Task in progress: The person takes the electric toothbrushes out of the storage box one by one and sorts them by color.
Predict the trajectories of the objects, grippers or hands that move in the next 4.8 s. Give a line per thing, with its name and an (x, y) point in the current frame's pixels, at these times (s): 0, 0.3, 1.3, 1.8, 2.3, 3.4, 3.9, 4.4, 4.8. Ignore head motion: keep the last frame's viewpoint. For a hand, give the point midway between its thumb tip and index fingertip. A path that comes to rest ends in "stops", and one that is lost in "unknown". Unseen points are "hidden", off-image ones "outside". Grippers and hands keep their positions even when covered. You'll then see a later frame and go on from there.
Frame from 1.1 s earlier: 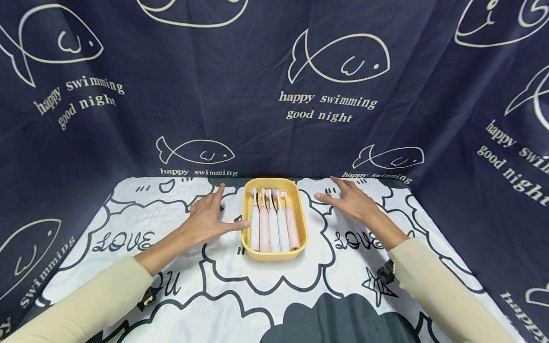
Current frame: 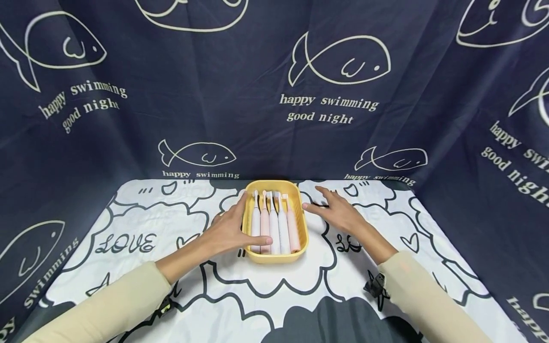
pink electric toothbrush: (293, 226) (293, 226) (293, 226) (293, 226) (293, 227) (292, 227) (293, 220) (298, 208) (297, 202)
right hand: (316, 195) (310, 197) (294, 208) (295, 209) (295, 211) (295, 215) (297, 206) (302, 194) (301, 189)

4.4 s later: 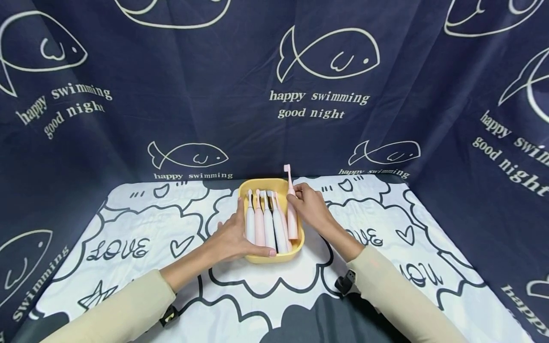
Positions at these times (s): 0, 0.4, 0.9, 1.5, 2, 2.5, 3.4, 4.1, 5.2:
pink electric toothbrush: (292, 206) (291, 201) (291, 197) (293, 191) (299, 185) (307, 174) (324, 165) (328, 165) (328, 169)
right hand: (296, 192) (294, 187) (294, 184) (298, 178) (305, 173) (312, 163) (329, 159) (334, 160) (335, 166)

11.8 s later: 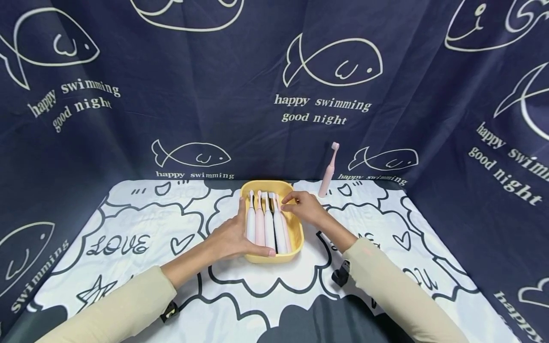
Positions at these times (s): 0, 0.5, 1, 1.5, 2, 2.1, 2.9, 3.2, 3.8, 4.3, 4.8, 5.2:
pink electric toothbrush: (284, 227) (284, 227) (284, 227) (284, 227) (284, 224) (284, 223) (291, 206) (291, 203) (292, 202) (293, 201) (293, 196) (295, 191)
right hand: (287, 206) (287, 210) (286, 214) (287, 212) (287, 207) (288, 205) (298, 186) (298, 184) (298, 183) (299, 184) (300, 181) (303, 177)

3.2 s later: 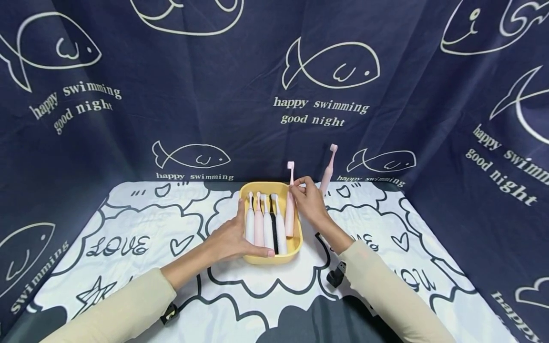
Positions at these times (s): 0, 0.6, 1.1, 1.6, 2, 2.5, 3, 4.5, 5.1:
pink electric toothbrush: (290, 204) (291, 203) (292, 202) (292, 197) (294, 192) (299, 187) (305, 185) (335, 176) (349, 176)
left hand: (261, 222) (261, 222) (261, 222) (261, 222) (261, 222) (261, 222) (262, 223) (248, 221) (248, 222)
right hand: (297, 185) (298, 184) (298, 185) (299, 183) (302, 178) (308, 173) (314, 171) (346, 164) (358, 163)

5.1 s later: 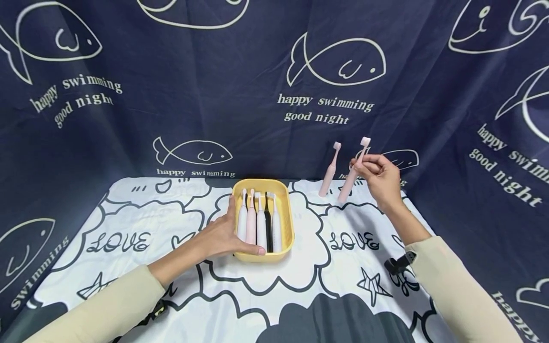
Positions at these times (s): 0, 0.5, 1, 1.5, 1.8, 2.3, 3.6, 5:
pink electric toothbrush: (353, 174) (350, 175) (343, 175) stops
right hand: (361, 162) (360, 163) (354, 163) (350, 163) (349, 163) (350, 166) (339, 188) (296, 192)

